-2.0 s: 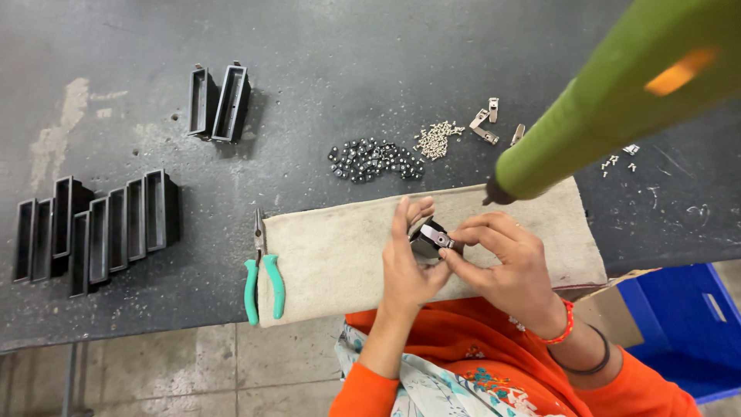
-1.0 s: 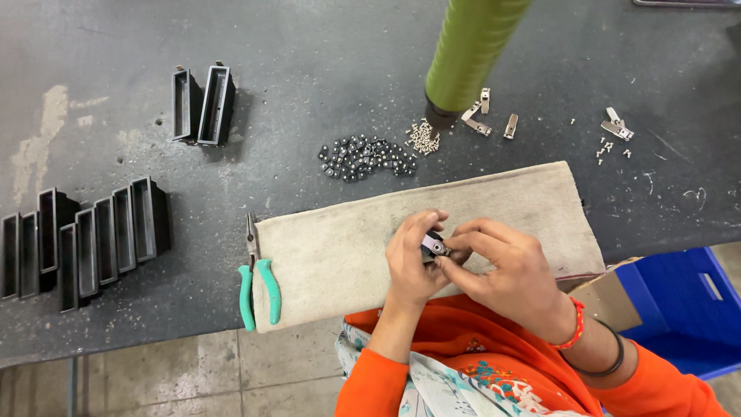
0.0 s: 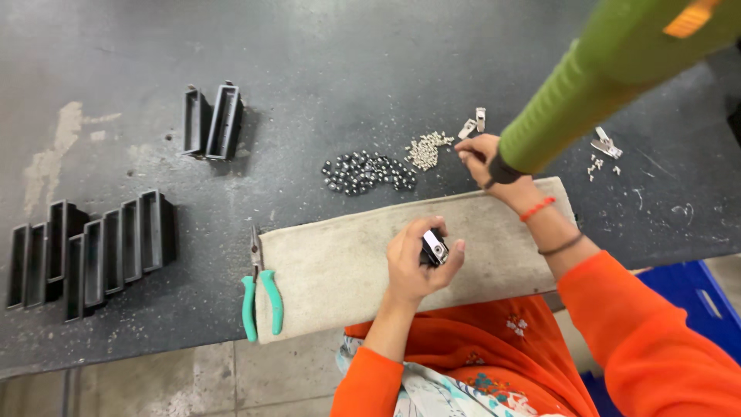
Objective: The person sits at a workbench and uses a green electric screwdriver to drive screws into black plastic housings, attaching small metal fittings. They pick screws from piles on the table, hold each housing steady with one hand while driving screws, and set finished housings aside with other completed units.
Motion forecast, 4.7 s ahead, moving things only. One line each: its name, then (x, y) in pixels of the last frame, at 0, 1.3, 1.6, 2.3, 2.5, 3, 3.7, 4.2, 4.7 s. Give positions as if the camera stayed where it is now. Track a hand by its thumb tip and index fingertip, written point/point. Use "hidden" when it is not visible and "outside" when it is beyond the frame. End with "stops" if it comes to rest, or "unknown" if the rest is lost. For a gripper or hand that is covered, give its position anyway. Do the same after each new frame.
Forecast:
black plastic housing: (432, 249) (444, 232) (440, 241) (433, 249) (430, 251) (432, 250) (443, 248) (445, 246) (447, 242)
small metal clip: (435, 244) (448, 226) (443, 237) (436, 246) (432, 248) (435, 247) (445, 244) (449, 242) (451, 238)
left hand: (460, 241)/(439, 220) (474, 225)/(447, 210) (469, 237)/(444, 214) (462, 242)/(438, 219) (460, 243)/(435, 221) (464, 242)/(437, 219) (472, 244)/(446, 215) (472, 244)/(449, 212) (477, 235)/(447, 210)
right hand: (455, 151)/(452, 146) (452, 151)/(448, 143) (472, 187)/(467, 176) (467, 212)/(470, 208) (464, 213)/(468, 209) (482, 218)/(483, 208) (460, 255)/(454, 243) (466, 255)/(458, 243) (517, 185)/(519, 159)

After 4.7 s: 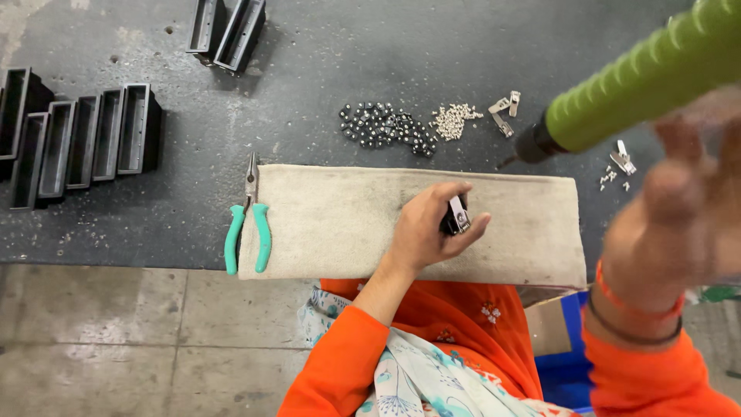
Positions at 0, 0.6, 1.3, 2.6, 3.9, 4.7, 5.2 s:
green electric screwdriver: (643, 81) (649, 214) (652, 221) (677, 120) outside outside outside
black plastic housing: (454, 217) (455, 216) (462, 215) (469, 207) (299, 38) (266, 14) (365, 189)
small metal clip: (460, 213) (461, 212) (467, 210) (481, 201) hidden hidden (348, 172)
left hand: (485, 216)/(464, 184) (485, 220)/(466, 185) (492, 222)/(472, 183) (488, 216)/(464, 161) (318, 56)/(298, 27) (276, 11)/outside (358, 174)/(323, 142)
right hand: (566, 167)/(578, 140) (637, 202)/(638, 192) (624, 219)/(639, 195) (659, 152)/(663, 107) (516, 207)/(523, 197) (496, 218)/(503, 213) (512, 117)/outside

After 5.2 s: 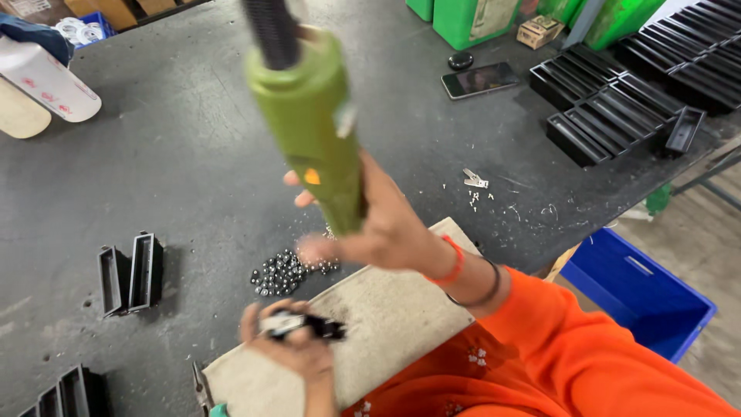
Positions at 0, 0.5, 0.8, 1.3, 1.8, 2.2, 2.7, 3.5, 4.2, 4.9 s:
green electric screwdriver: (315, 133) (438, 122) (461, 125) (496, 184) (483, 196) (469, 199) (453, 200) (437, 227) (415, 221) (301, 142)
black plastic housing: (303, 327) (368, 319) (360, 307) (367, 305) (368, 302) (368, 302) (369, 301) (372, 300) (370, 302) (382, 308)
small metal clip: (281, 323) (371, 313) (365, 300) (382, 295) (384, 289) (386, 288) (386, 286) (391, 286) (392, 290) (395, 274)
left hand: (288, 320)/(249, 313) (389, 306)/(358, 295) (387, 293)/(353, 282) (401, 287)/(368, 276) (406, 283)/(372, 270) (407, 282)/(372, 269) (408, 281)/(372, 268) (412, 284)/(375, 269) (415, 284)/(377, 270) (415, 299)/(368, 262)
right hand: (325, 247)/(325, 157) (416, 198)/(394, 152) (473, 182)/(407, 142) (559, 193)/(462, 172) (562, 217)/(464, 174) (547, 221)/(454, 173) (528, 222)/(438, 173) (478, 232)/(437, 194) (469, 208)/(443, 182) (429, 283)/(423, 270)

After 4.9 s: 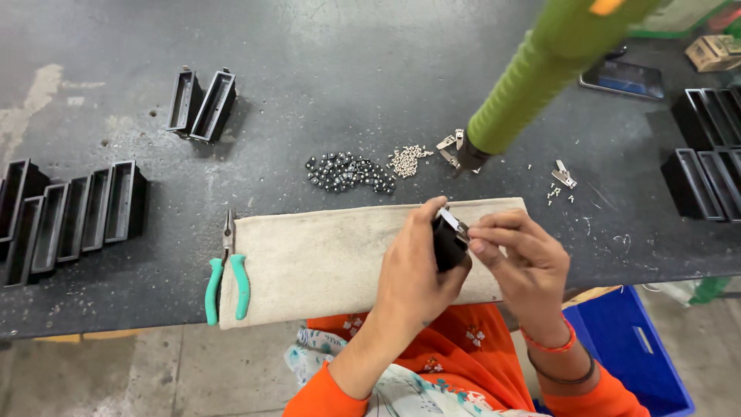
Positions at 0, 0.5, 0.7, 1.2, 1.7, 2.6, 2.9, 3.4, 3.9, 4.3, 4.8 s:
green electric screwdriver: (542, 64) (542, 64) (542, 64) (542, 64) (542, 64) (542, 64) (542, 64) (542, 64) (554, 132) (539, 167) (529, 181)
black plastic housing: (448, 241) (429, 238) (353, 184) (238, 92) (228, 106) (228, 118) stops
black plastic housing: hidden hidden hidden hidden hidden (606, 206) (415, 246) (411, 246) stops
small metal clip: (453, 222) (435, 221) (362, 167) hidden hidden hidden hidden hidden hidden hidden hidden
left hand: (461, 255)/(437, 197) (446, 247)/(416, 202) (383, 186)/(338, 156) (243, 70)/(236, 63) (255, 79)/(209, 47) (395, 292)/(382, 259) (424, 293)/(382, 217) (439, 272)/(408, 216) (375, 201)/(369, 177) (382, 209)/(378, 204) (380, 213)/(375, 205)
right hand: (479, 247)/(481, 233) (457, 245)/(458, 233) (464, 228)/(463, 206) (487, 246)/(493, 237) (474, 247)/(477, 242) (615, 222)/(605, 226) (434, 266)/(422, 268) (540, 199)/(522, 184) (467, 165)/(485, 133) (451, 195)/(466, 176) (438, 204)/(457, 188)

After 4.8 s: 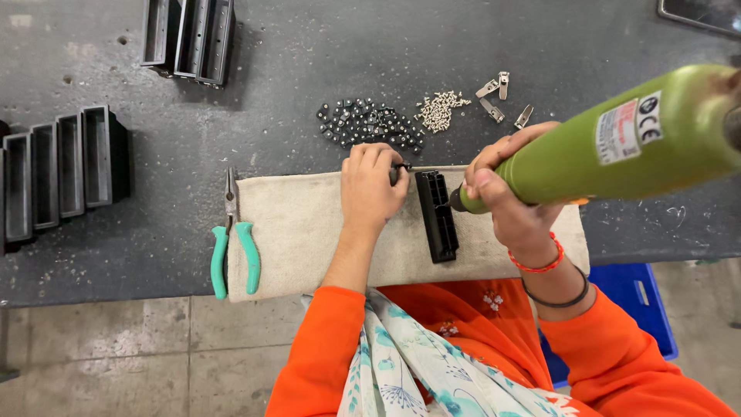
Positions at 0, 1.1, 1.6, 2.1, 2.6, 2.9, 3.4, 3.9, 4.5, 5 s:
green electric screwdriver: (602, 145) (594, 139) (622, 145) (619, 145) (602, 141) (596, 144) (592, 145) (583, 141) (599, 137) (596, 139)
small black fitting with screws: (403, 167) hidden (440, 198) stops
left hand: (401, 169)/(396, 160) (395, 155)/(394, 142) (435, 204)/(435, 196) (434, 217)/(436, 206) (433, 216)/(437, 201) (434, 217)/(438, 202) (436, 220)/(439, 206) (436, 213)/(438, 201) (451, 239)/(423, 192) (454, 240)/(425, 194)
right hand: (484, 170)/(512, 152) (478, 162)/(505, 147) (515, 163)/(545, 142) (511, 161)/(539, 145) (499, 156)/(528, 139) (495, 158)/(525, 139) (495, 160)/(522, 141) (482, 165)/(510, 149) (508, 153)/(530, 134) (512, 153)/(534, 136)

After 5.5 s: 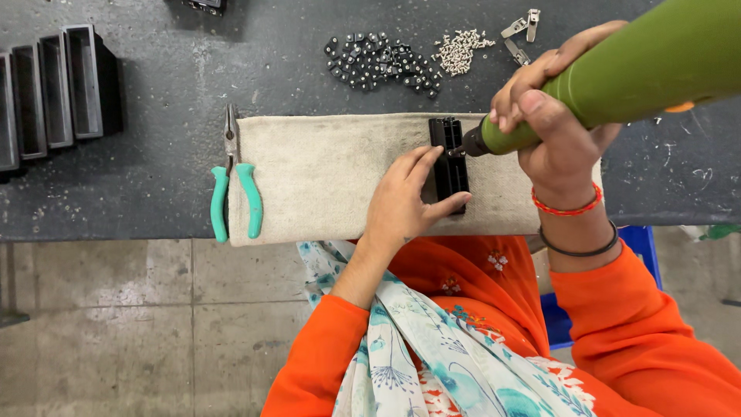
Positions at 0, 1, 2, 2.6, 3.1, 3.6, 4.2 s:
green electric screwdriver: (625, 70) (657, 34) outside outside outside outside outside
black plastic housing: (449, 166) (446, 160) (447, 161) (444, 159) (436, 161) (432, 166) (430, 170)
small metal clip: hidden hidden hidden hidden hidden (526, 66) (529, 121)
left hand: (465, 197)/(437, 147) (466, 192)/(433, 155) (468, 176)/(453, 144) (466, 175)/(452, 143) (453, 175)/(437, 137) (453, 167)/(429, 135) (449, 173)/(427, 140)
right hand: (532, 91)/(563, 65) (570, 55)/(600, 26) (670, 102)/(680, 63) (633, 91)/(657, 58) (723, 26)/outside (540, 49)/(548, 56) (521, 118)/(528, 115)

